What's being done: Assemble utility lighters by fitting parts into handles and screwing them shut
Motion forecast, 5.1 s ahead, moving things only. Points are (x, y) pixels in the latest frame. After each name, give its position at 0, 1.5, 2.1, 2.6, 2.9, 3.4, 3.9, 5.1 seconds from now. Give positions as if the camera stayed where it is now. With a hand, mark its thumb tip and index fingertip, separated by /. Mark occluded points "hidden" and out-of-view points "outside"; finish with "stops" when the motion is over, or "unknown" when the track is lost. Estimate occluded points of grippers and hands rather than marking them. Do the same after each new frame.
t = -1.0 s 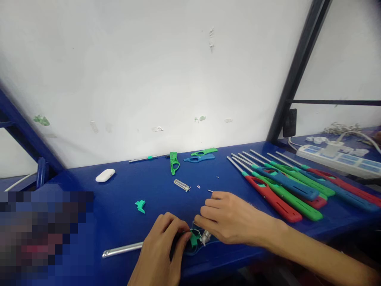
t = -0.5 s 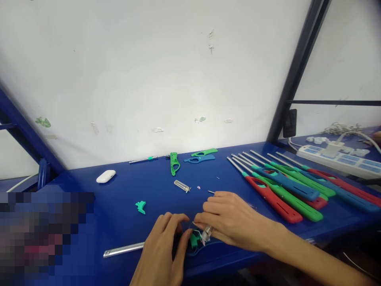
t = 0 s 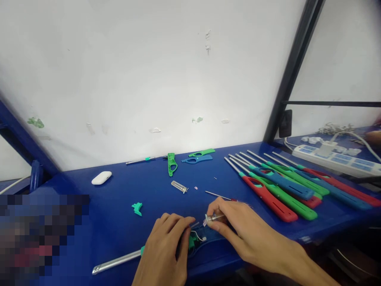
clear fuel tank: (217, 217) (214, 227) (211, 227) (210, 228) (211, 224) (209, 231) stops
left hand: (184, 228)/(195, 221) (188, 233)/(199, 232) (187, 230)/(198, 228) (187, 229)/(199, 232) (188, 231)/(197, 226) (190, 247)/(195, 233) (192, 247)/(195, 236) (194, 246)/(189, 237)
right hand: (210, 222)/(209, 223) (205, 235)/(205, 234) (204, 234)/(201, 231) (204, 234)/(199, 230) (206, 229)/(201, 226) (208, 235)/(200, 228) (208, 235)/(198, 230) (209, 235)/(195, 229)

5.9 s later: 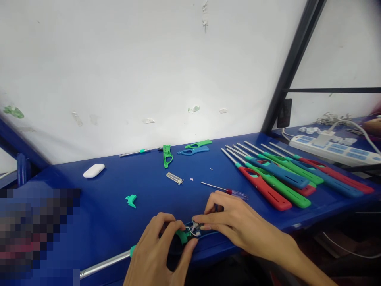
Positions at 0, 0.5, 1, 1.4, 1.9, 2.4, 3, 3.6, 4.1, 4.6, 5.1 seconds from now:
blue utility lighter body with metal barrel: (156, 244) (156, 245) (157, 244) (157, 244) (156, 240) (156, 236) (154, 235) (154, 235) (151, 236) (157, 234) (157, 233)
clear fuel tank: (202, 226) (203, 225) (203, 225) (203, 225) (202, 225) (206, 219) (206, 219) (206, 219) hidden hidden hidden
blue handle cover: (194, 150) (194, 150) (194, 150) (194, 150) (194, 150) (194, 150) (196, 154) (190, 162) (184, 221) (185, 231) (186, 232)
left hand: (188, 236)/(184, 230) (189, 238)/(184, 227) (188, 239)/(184, 227) (188, 237)/(192, 228) (185, 238)/(194, 230) (187, 235)/(192, 222) (156, 221)/(163, 210) (146, 216)/(155, 199) (151, 228)/(158, 220) (150, 233)/(161, 230) (148, 232)/(161, 230)
right hand: (203, 227)/(189, 223) (203, 226)/(189, 223) (203, 226)/(190, 222) (203, 225)/(191, 224) (204, 226)/(191, 223) (210, 171)/(201, 165) (195, 157)/(191, 152) (193, 155)/(192, 158) (192, 235)/(181, 211) (196, 239)/(184, 220) (196, 238)/(183, 219)

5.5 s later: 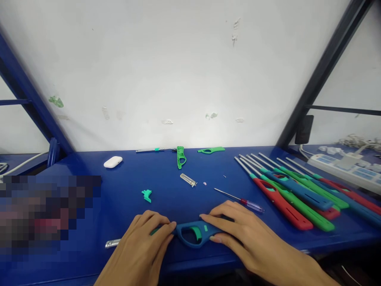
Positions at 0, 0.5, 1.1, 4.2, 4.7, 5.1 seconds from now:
blue utility lighter body with metal barrel: (172, 230) (172, 230) (173, 230) (167, 224) (163, 223) (163, 227)
blue handle cover: (205, 231) (205, 232) (207, 232) (203, 219) (197, 219) (199, 223)
purple and red screwdriver: (240, 199) (240, 199) (240, 199) (241, 199) (246, 176) (236, 169)
left hand: (163, 229)/(178, 229) (153, 236)/(180, 225) (157, 236)/(179, 225) (174, 233)/(180, 217) (176, 235)/(179, 221) (185, 233)/(195, 209)
right hand: (213, 238)/(198, 219) (214, 238)/(197, 222) (213, 238)/(199, 222) (242, 201)/(233, 192) (249, 176)/(245, 184) (223, 173)/(227, 171)

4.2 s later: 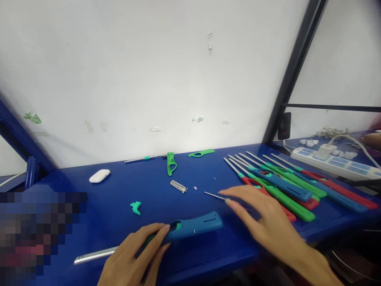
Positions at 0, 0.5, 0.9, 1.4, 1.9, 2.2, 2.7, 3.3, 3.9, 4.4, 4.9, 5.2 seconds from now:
blue utility lighter body with metal barrel: (156, 237) (152, 237) (152, 241) (152, 246) stops
purple and red screwdriver: (230, 200) (234, 177) (225, 170) (227, 170) (226, 173) (224, 184) (219, 190) (220, 189) (219, 200) (212, 205) stops
left hand: (162, 246)/(168, 228) (164, 247)/(169, 232) (175, 244)/(184, 217) (172, 243)/(181, 222) (174, 243)/(182, 221) (172, 243)/(182, 222) stops
right hand: (228, 203)/(220, 195) (234, 177)/(233, 185) (213, 176)/(216, 174) (214, 177)/(215, 175) (212, 182)/(219, 186) (213, 191)/(210, 190) (207, 195)/(209, 202) (204, 199)/(218, 208) (201, 212)/(203, 204) (192, 218)/(197, 210) (193, 221)/(201, 219) (191, 221)/(199, 220)

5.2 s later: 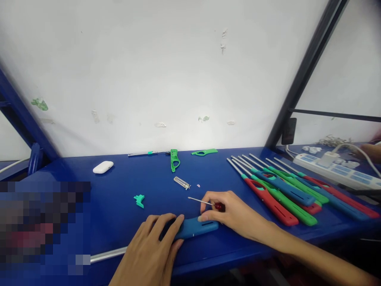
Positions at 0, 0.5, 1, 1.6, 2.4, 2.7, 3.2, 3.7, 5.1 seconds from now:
purple and red screwdriver: (216, 206) (217, 208) (228, 180) (230, 193) (228, 194) (226, 195) (229, 194) (228, 193) (219, 195)
right hand: (195, 217)/(202, 216) (198, 220)/(204, 214) (230, 192)/(222, 183) (227, 188)/(222, 188) (221, 192)/(216, 187) (221, 191)/(213, 185) (222, 191)/(217, 184) (219, 191)/(214, 180) (217, 188)/(208, 178)

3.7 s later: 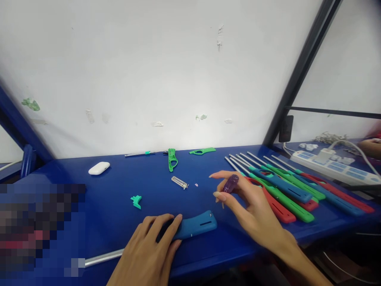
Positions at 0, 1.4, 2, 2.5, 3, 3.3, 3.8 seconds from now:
purple and red screwdriver: (225, 192) (216, 194) (218, 197) (220, 197) (219, 195) (218, 195) (220, 197)
right hand: (216, 190)/(211, 179) (214, 188)/(204, 178) (219, 192)/(205, 186) (226, 186)/(209, 185) (218, 191)/(212, 184) (218, 189)/(209, 182) (225, 187)/(212, 180)

